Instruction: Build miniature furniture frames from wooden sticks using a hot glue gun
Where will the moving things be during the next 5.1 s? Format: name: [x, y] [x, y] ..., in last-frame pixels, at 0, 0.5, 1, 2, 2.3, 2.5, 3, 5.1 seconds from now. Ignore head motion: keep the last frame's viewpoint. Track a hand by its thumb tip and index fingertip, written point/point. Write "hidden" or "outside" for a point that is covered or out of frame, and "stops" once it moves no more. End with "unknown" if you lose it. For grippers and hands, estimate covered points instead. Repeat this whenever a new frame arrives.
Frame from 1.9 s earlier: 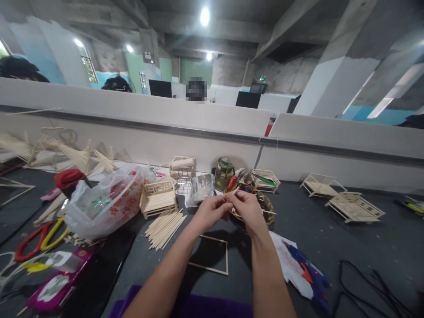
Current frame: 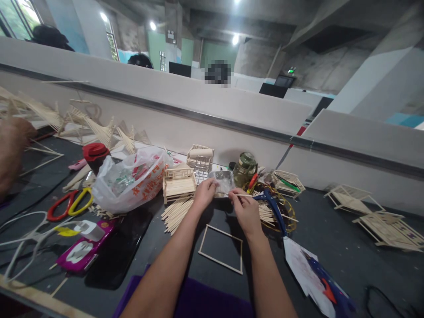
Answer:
long wooden stick: [241, 196] [236, 183] [241, 187] [251, 188] [235, 193] [227, 196] [214, 198] outside
left hand: [216, 184]/[217, 189] [213, 184]/[216, 188] [211, 183]/[215, 188] [210, 184]/[213, 189] [214, 184]/[214, 189] [215, 185]/[214, 189] [216, 187]/[213, 191] [220, 195]/[218, 190]
right hand: [232, 194]/[228, 196] [223, 188]/[220, 193] [241, 181]/[241, 187] [256, 180]/[255, 186] [232, 191]/[231, 201] [225, 192]/[223, 202] [210, 195]/[209, 203] outside

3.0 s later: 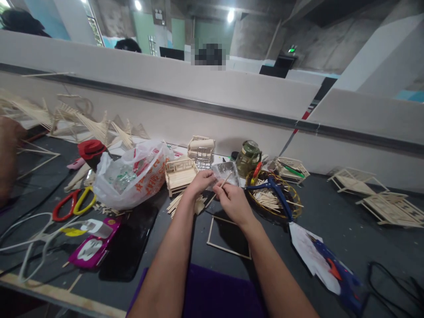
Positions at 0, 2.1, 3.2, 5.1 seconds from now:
long wooden stick: [219, 190] outside [238, 180] [379, 205]
left hand: [220, 178]/[217, 182] [224, 186]/[222, 181] [219, 176]/[218, 178] [223, 181]/[221, 182]
right hand: [215, 187]/[214, 195] outside [235, 179]/[232, 185] [392, 199]/[377, 209]

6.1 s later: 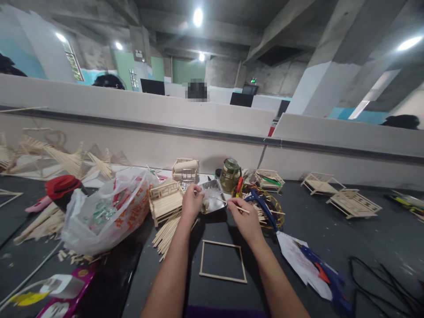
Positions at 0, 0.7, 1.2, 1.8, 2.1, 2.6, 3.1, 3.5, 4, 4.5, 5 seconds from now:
long wooden stick: [230, 203] [268, 205] [263, 198] [248, 210] [223, 217] [220, 209] [205, 215] stops
small foil tray: [211, 197] [212, 197] [212, 196] [213, 197] [214, 197] [213, 194] [210, 194] [211, 195] [210, 183] [205, 180] [208, 182]
left hand: [202, 194]/[200, 192] [208, 202]/[209, 197] [210, 201]/[210, 202] [215, 213]/[211, 204] [214, 217]/[213, 206] [211, 208]/[213, 206] [207, 213]/[206, 214] [203, 214]/[201, 215] [186, 197]/[184, 195] [160, 193]/[172, 189] [157, 192]/[179, 174]
right hand: [230, 203]/[226, 205] [248, 202]/[243, 204] [263, 211]/[254, 203] [236, 211]/[231, 209] [230, 205]/[223, 202] [229, 205]/[226, 207] [224, 195]/[224, 200] [222, 198]/[221, 202] [222, 189]/[221, 193] [219, 179]/[218, 184] [225, 240]/[225, 210]

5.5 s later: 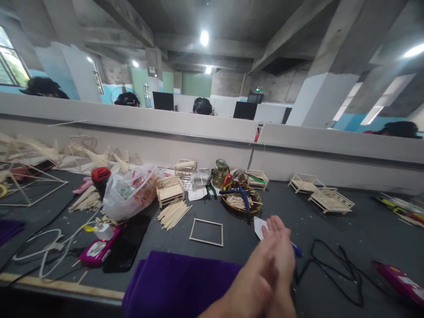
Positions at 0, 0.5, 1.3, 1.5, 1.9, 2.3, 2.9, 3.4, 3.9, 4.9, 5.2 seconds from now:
left hand: [270, 283]/[279, 238] [267, 262]/[303, 268] [193, 227]/[195, 228] [192, 208]/[197, 206] [195, 218]/[199, 219] [195, 219]/[198, 220] [198, 223]/[199, 221] [197, 222]/[199, 220] [184, 213]/[185, 215] [198, 215]/[200, 218] [205, 220]/[207, 224]
right hand: [276, 231]/[274, 211] outside/[300, 315] [230, 230]/[229, 233] [231, 215]/[228, 215] [227, 222]/[224, 224] [227, 222]/[225, 226] [228, 223]/[226, 226] [229, 222]/[226, 225] [231, 217]/[229, 218] [228, 216]/[226, 213] [222, 221]/[220, 223]

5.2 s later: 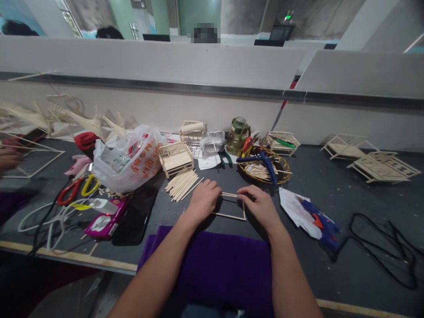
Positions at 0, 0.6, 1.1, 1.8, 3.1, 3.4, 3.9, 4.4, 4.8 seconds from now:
left hand: [219, 194]/[221, 197] [207, 189]/[211, 189] [207, 194]/[211, 192] stops
right hand: [241, 195]/[238, 196] [240, 198]/[238, 200] [237, 198]/[235, 200] [251, 196]/[249, 199] [250, 196]/[248, 200] [248, 196]/[245, 198] stops

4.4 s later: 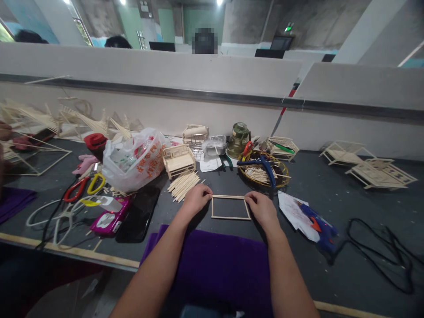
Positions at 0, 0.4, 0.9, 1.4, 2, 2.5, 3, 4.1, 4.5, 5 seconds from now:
left hand: [210, 196]/[212, 196] [210, 196]/[212, 196] [210, 195]/[212, 195] [214, 191]/[213, 192] [221, 192]/[221, 193] [219, 192]/[221, 196] [219, 192]/[221, 196] [207, 192]/[211, 190] [209, 195]/[213, 195] [214, 202]/[215, 202]
right hand: [248, 198]/[245, 201] [248, 197]/[244, 198] [248, 197]/[244, 197] [249, 196]/[244, 196] [248, 195]/[243, 195] [250, 196]/[246, 199] [248, 196]/[245, 199] [245, 198]/[241, 198] [246, 197]/[242, 197] [246, 195]/[242, 192]

